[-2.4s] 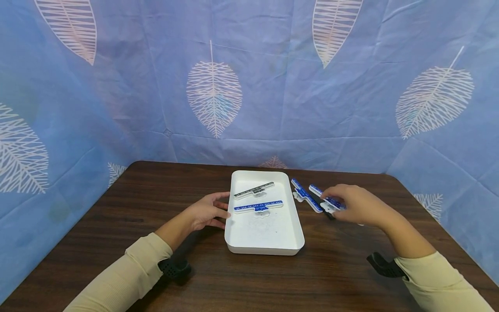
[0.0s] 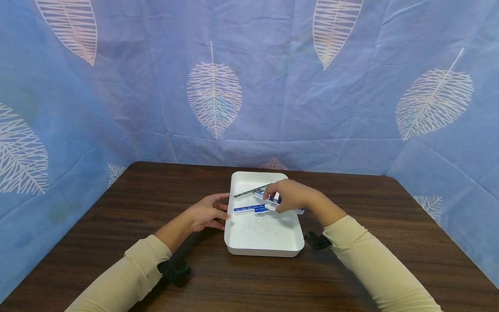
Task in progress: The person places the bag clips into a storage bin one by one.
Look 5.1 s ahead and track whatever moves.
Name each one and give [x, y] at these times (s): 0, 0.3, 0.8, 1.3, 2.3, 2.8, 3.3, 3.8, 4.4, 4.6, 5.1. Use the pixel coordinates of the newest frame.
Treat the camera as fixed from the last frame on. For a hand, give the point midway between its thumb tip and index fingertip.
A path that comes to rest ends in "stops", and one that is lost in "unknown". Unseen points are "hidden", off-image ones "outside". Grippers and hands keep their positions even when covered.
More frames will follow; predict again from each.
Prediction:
blue and white bag clip: [274, 201] [267, 204] stops
right hand: [275, 205] [269, 207] [266, 207] [268, 203] [284, 196] [299, 195] [310, 197] [319, 200] [325, 203] stops

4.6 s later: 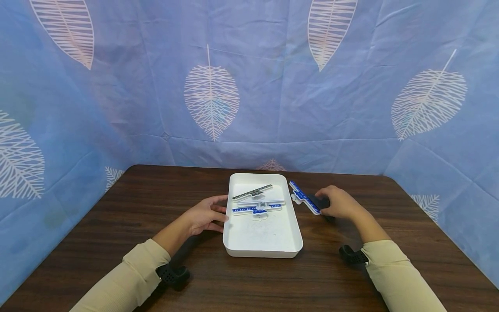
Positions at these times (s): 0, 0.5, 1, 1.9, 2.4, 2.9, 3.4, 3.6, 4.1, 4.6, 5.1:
black bag clip: [323, 205] [324, 206] [325, 206] [326, 206] [325, 206] [322, 205] [313, 205] [310, 204] [299, 205] [285, 206] [267, 211]
right hand: [324, 204] [324, 206] [327, 207] [330, 206] [328, 206] [323, 205] [315, 205] [312, 204] [303, 206] [288, 207] [271, 212]

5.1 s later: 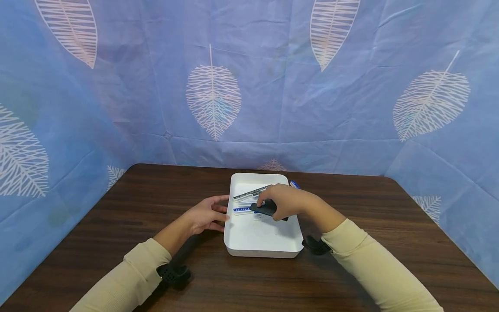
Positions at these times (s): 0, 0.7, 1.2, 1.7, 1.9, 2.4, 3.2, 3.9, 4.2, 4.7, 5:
black bag clip: [268, 211] [255, 224] [249, 228] stops
right hand: [272, 212] [258, 226] [255, 227] [255, 227] [254, 228] [257, 228] [269, 218] [290, 203] [296, 199] [303, 197] [304, 196]

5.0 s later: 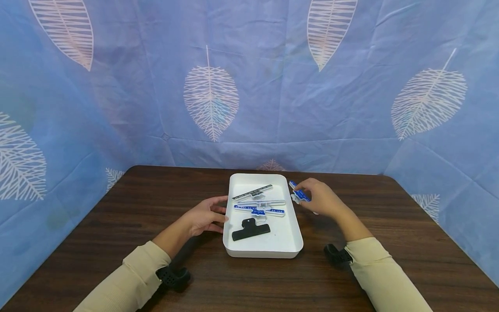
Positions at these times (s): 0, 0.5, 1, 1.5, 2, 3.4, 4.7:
blue and white bag clip: [302, 196] [302, 195] [301, 196] [301, 196] [300, 195] [313, 200] [302, 200]
right hand: [303, 196] [302, 196] [301, 197] [298, 196] [300, 198] [312, 202] [300, 202]

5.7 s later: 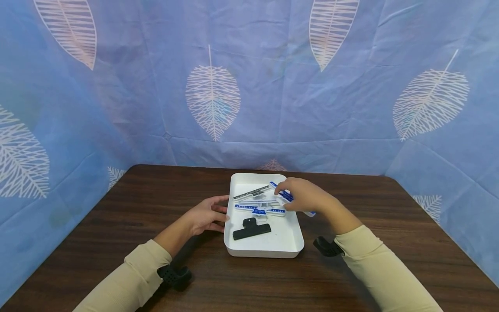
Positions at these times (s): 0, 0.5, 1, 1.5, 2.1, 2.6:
blue and white bag clip: [288, 197] [278, 196] [275, 196] [274, 198] [280, 201] [283, 204]
right hand: [284, 201] [276, 200] [272, 200] [269, 198] [276, 198] [278, 198]

